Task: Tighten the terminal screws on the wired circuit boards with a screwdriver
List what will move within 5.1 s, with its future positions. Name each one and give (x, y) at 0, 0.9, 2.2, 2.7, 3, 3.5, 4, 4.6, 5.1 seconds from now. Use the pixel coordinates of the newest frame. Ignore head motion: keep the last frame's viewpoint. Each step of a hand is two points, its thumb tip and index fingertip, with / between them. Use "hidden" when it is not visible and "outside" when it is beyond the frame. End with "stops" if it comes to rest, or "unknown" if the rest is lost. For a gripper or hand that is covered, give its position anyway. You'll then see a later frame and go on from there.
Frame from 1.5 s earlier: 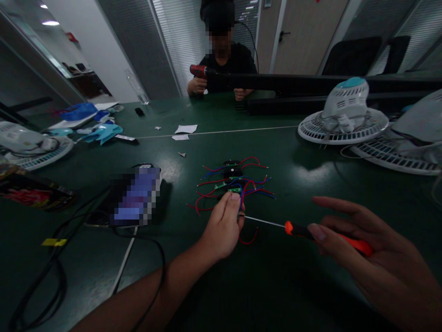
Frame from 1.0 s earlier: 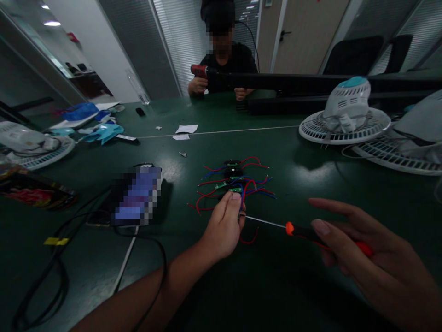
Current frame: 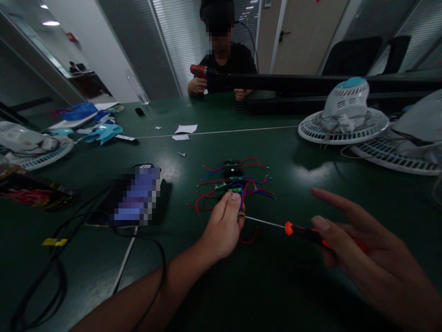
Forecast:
right hand: (315, 218)/(308, 193) (322, 220)/(307, 203) (314, 221)/(307, 200) (312, 227)/(313, 199) (310, 226)/(312, 198) (314, 227)/(303, 208) (311, 230)/(310, 202) (317, 224)/(306, 207) (309, 228)/(309, 201)

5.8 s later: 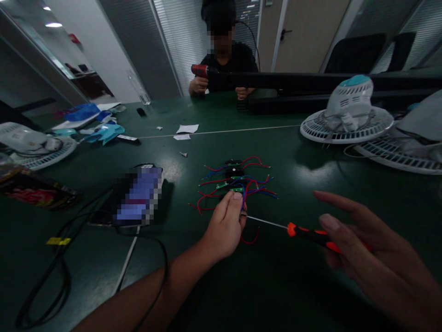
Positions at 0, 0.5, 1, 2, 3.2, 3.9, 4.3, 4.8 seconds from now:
right hand: (323, 221)/(313, 199) (312, 226)/(315, 197) (339, 222)/(313, 202) (327, 224)/(312, 199) (328, 221)/(309, 200) (315, 228)/(312, 197) (327, 221)/(308, 202) (315, 227)/(310, 201)

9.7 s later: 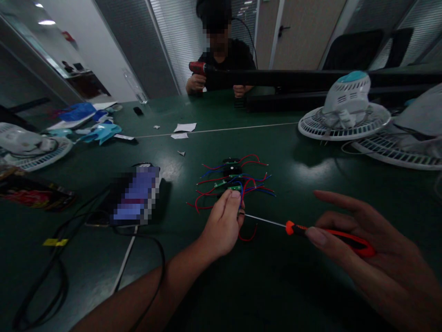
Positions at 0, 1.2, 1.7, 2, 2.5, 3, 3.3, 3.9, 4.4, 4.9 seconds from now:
right hand: (315, 228)/(309, 199) (310, 227)/(309, 197) (316, 224)/(302, 200) (310, 223)/(302, 198) (311, 225)/(308, 198) (320, 219)/(305, 195) (314, 225)/(308, 195) (315, 228)/(314, 196) (311, 227)/(311, 196) (312, 225)/(310, 194)

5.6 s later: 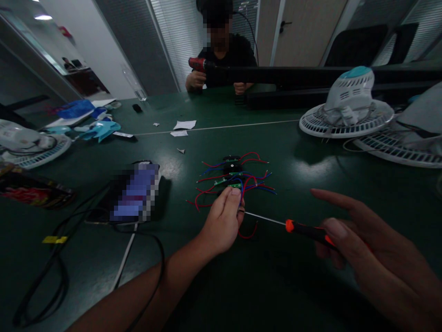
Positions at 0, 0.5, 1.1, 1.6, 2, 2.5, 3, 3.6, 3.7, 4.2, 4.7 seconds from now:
right hand: (319, 220)/(305, 195) (314, 223)/(313, 194) (322, 223)/(314, 194) (315, 224)/(310, 196) (313, 227)/(317, 190) (324, 220)/(305, 196) (315, 224)/(314, 195) (308, 222)/(308, 193) (319, 219)/(305, 190) (316, 224)/(311, 195) (311, 224)/(314, 194)

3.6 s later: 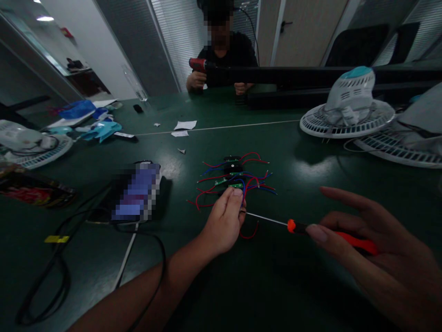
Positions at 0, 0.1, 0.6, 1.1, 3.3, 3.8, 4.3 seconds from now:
right hand: (309, 222)/(308, 193) (320, 219)/(305, 190) (317, 224)/(311, 195) (312, 224)/(315, 194) (335, 222)/(317, 197) (317, 226)/(322, 193) (328, 224)/(313, 197)

